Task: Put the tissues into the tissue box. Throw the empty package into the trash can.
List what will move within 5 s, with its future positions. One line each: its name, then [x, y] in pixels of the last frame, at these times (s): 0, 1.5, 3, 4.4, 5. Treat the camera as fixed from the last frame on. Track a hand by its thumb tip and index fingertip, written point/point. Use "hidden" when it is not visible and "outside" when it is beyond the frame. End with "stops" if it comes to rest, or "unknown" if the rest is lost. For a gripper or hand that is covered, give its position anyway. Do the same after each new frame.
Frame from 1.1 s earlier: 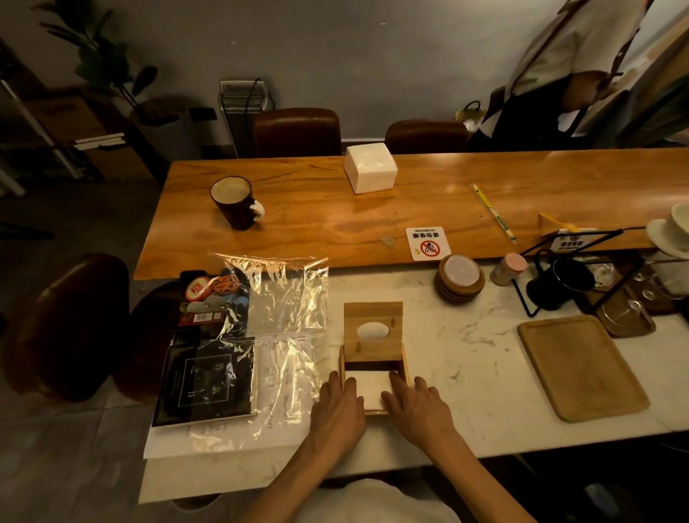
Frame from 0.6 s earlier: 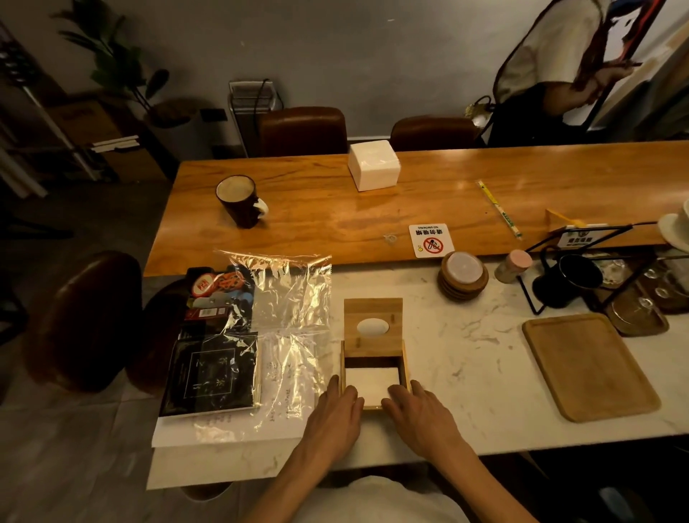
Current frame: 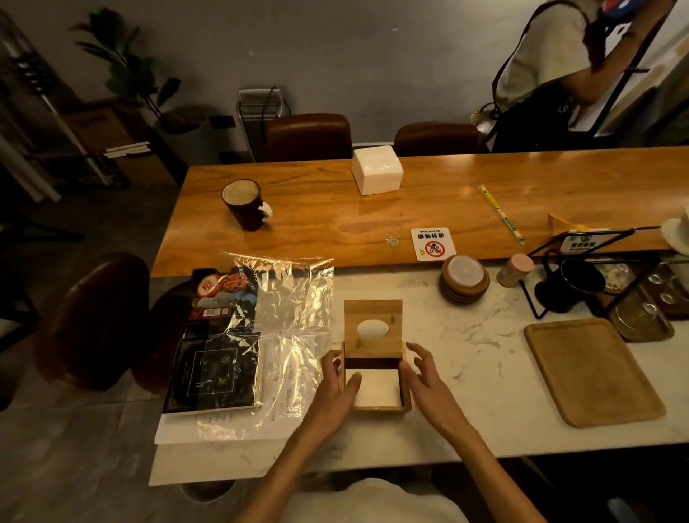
wooden tissue box: [375, 377] [375, 375] [388, 292] stops
clear plastic package: [276, 340] [276, 340] [267, 338] [303, 364] [355, 288]
left hand: [359, 373]/[343, 349] [353, 358]/[360, 349] [214, 320]/[205, 314] [181, 427]/[149, 368] [165, 288]/[173, 234]
right hand: [402, 361]/[405, 345] [407, 362]/[398, 357] [324, 332]/[327, 327] [393, 323]/[371, 308] [475, 227]/[443, 235]

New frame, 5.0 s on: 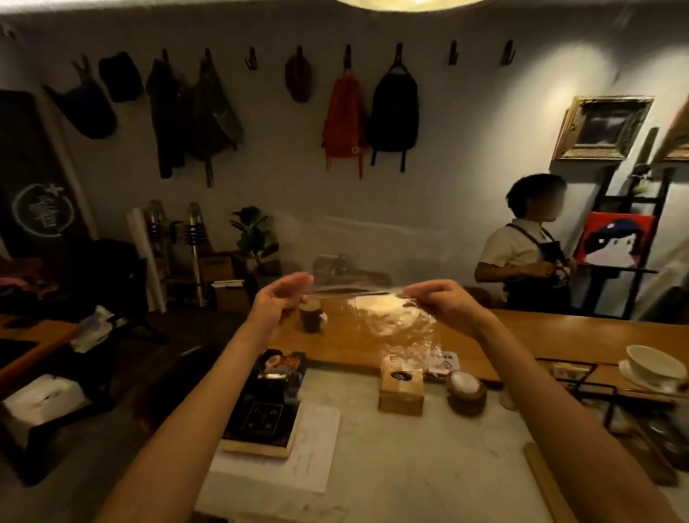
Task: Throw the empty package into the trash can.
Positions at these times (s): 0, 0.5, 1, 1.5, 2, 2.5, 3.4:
clear plastic package: [366, 302] [320, 324] [265, 276] [294, 280] [313, 307] [274, 302] [113, 392]
left hand: [294, 302]/[308, 279] [245, 316]/[265, 309] [243, 272]/[252, 269] [248, 281]/[261, 280] [250, 288]/[267, 287] [222, 303]/[234, 307] [85, 398]/[111, 390]
right hand: [422, 298]/[404, 295] [373, 285]/[370, 262] [294, 210]/[315, 131] [334, 287]/[325, 276] [357, 286]/[339, 278] [320, 285]/[316, 248] [157, 386]/[166, 380]

